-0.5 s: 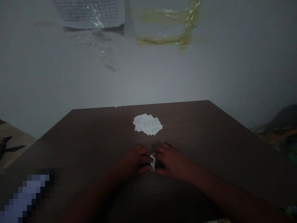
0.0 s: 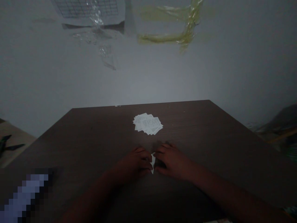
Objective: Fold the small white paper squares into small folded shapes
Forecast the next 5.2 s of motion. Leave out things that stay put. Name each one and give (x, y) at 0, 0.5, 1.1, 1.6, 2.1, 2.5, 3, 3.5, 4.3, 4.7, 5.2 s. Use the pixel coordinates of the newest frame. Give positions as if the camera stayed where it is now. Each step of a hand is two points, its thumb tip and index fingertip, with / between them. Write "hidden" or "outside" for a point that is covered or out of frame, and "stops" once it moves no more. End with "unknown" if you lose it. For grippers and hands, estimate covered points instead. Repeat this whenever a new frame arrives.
small folded white paper: (153, 162) (153, 162) (153, 162) (153, 161) (154, 163) (153, 162) (152, 165) (153, 161) (149, 156) (148, 156) (148, 153)
left hand: (148, 170)/(151, 175) (148, 169)/(150, 170) (148, 167)/(150, 170) (148, 171)/(150, 169) (149, 170)/(151, 170) (148, 171)/(151, 171) (147, 170)/(150, 170) (147, 169)/(149, 169) (146, 161)/(149, 156) (147, 160)/(149, 154) (145, 158)/(150, 152)
right hand: (156, 170)/(153, 161) (154, 170)/(152, 162) (150, 174)/(153, 162) (153, 173)/(152, 160) (157, 160)/(153, 160) (156, 163)/(154, 163) (155, 168)/(147, 162) (156, 172)/(150, 170) (155, 160)/(151, 163) (155, 161)/(150, 164) (151, 163)/(143, 158)

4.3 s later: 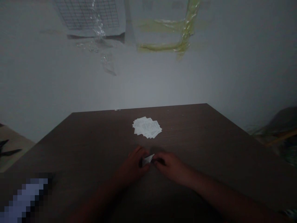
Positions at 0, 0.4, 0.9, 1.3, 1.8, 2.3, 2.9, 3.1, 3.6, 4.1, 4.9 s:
small folded white paper: (148, 159) (148, 159) (148, 156) (146, 153) (144, 154) (143, 156) (145, 154) (144, 153) (149, 153) (148, 152) (149, 158)
left hand: (146, 164)/(148, 159) (146, 163)/(149, 157) (145, 161)/(149, 155) (142, 157)/(147, 147) (141, 154)/(149, 149) (140, 157)/(146, 150) unknown
right hand: (154, 163)/(150, 167) (154, 164)/(150, 167) (151, 166)/(142, 162) (150, 168)/(140, 158) (148, 169)/(140, 155) (149, 170)/(140, 160) (151, 171)/(140, 165) (151, 170)/(140, 161) (151, 163)/(142, 155) (150, 166)/(141, 152) (148, 163)/(149, 158)

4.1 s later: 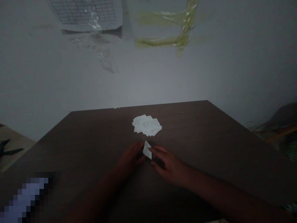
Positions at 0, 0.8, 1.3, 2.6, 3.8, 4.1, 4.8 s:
small folded white paper: (148, 150) (149, 156) (150, 156) (151, 159) (152, 162) stops
left hand: (143, 156)/(148, 147) (147, 162)/(151, 162) (147, 157)/(145, 163) (143, 163)/(151, 159) (145, 166)/(151, 167) stops
right hand: (150, 164)/(141, 150) (148, 161)/(149, 156) (151, 153)/(154, 156) (151, 166)/(150, 158) (153, 163)/(149, 158) (156, 158)/(154, 158) (154, 165)/(154, 159)

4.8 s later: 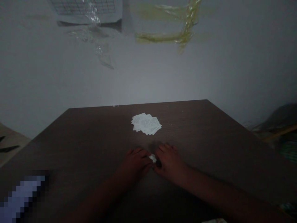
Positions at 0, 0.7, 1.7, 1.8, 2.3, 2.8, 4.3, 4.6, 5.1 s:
left hand: (145, 165)/(151, 166) (145, 165)/(152, 166) (142, 161)/(149, 161) (142, 161)/(149, 161) (141, 163)/(150, 162) (143, 164)/(151, 160) (145, 155)/(145, 158) (146, 155)/(144, 159) (146, 157)/(147, 156)
right hand: (153, 164)/(153, 158) (156, 159)/(158, 156) (156, 159)/(154, 160) (156, 160)/(154, 161) (156, 154)/(154, 155) (153, 163)/(150, 158) (150, 153)/(152, 154) stops

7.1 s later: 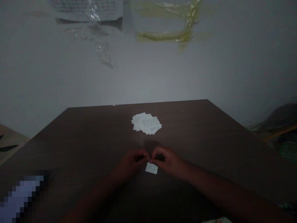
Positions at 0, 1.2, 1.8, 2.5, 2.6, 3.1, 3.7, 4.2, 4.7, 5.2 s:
small folded white paper: (152, 167) (147, 159) stops
left hand: (149, 157)/(147, 163) (139, 155)/(142, 156) (139, 156)/(142, 158) (138, 159)/(142, 161) (139, 160)/(142, 161) (140, 161)/(148, 159) (140, 163)/(146, 161) (138, 164)/(146, 160) (138, 167)/(146, 160) (138, 161)/(146, 162)
right hand: (145, 161)/(152, 161) (154, 155)/(153, 157) (154, 166)/(146, 164) (154, 172)/(142, 166) (155, 171)/(145, 166) (158, 168)/(146, 167) (157, 167)/(145, 167) (158, 167)/(145, 168) (156, 168)/(143, 163) (153, 169)/(143, 163)

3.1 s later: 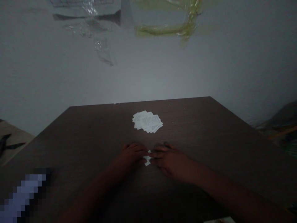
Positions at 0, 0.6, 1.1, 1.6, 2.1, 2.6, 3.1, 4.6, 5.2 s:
left hand: (141, 159)/(149, 157) (142, 162)/(148, 160) (140, 162)/(148, 159) (140, 166)/(147, 158) (139, 160)/(147, 161) (140, 160)/(147, 161) (146, 161)/(149, 162) (146, 156)/(147, 160) (145, 162)/(149, 163)
right hand: (159, 167)/(148, 165) (158, 166)/(146, 165) (159, 166)/(146, 166) (157, 167)/(144, 162) (154, 167)/(144, 162) (156, 175)/(145, 170) (158, 161)/(150, 160) (153, 156)/(153, 156) (153, 158)/(151, 161)

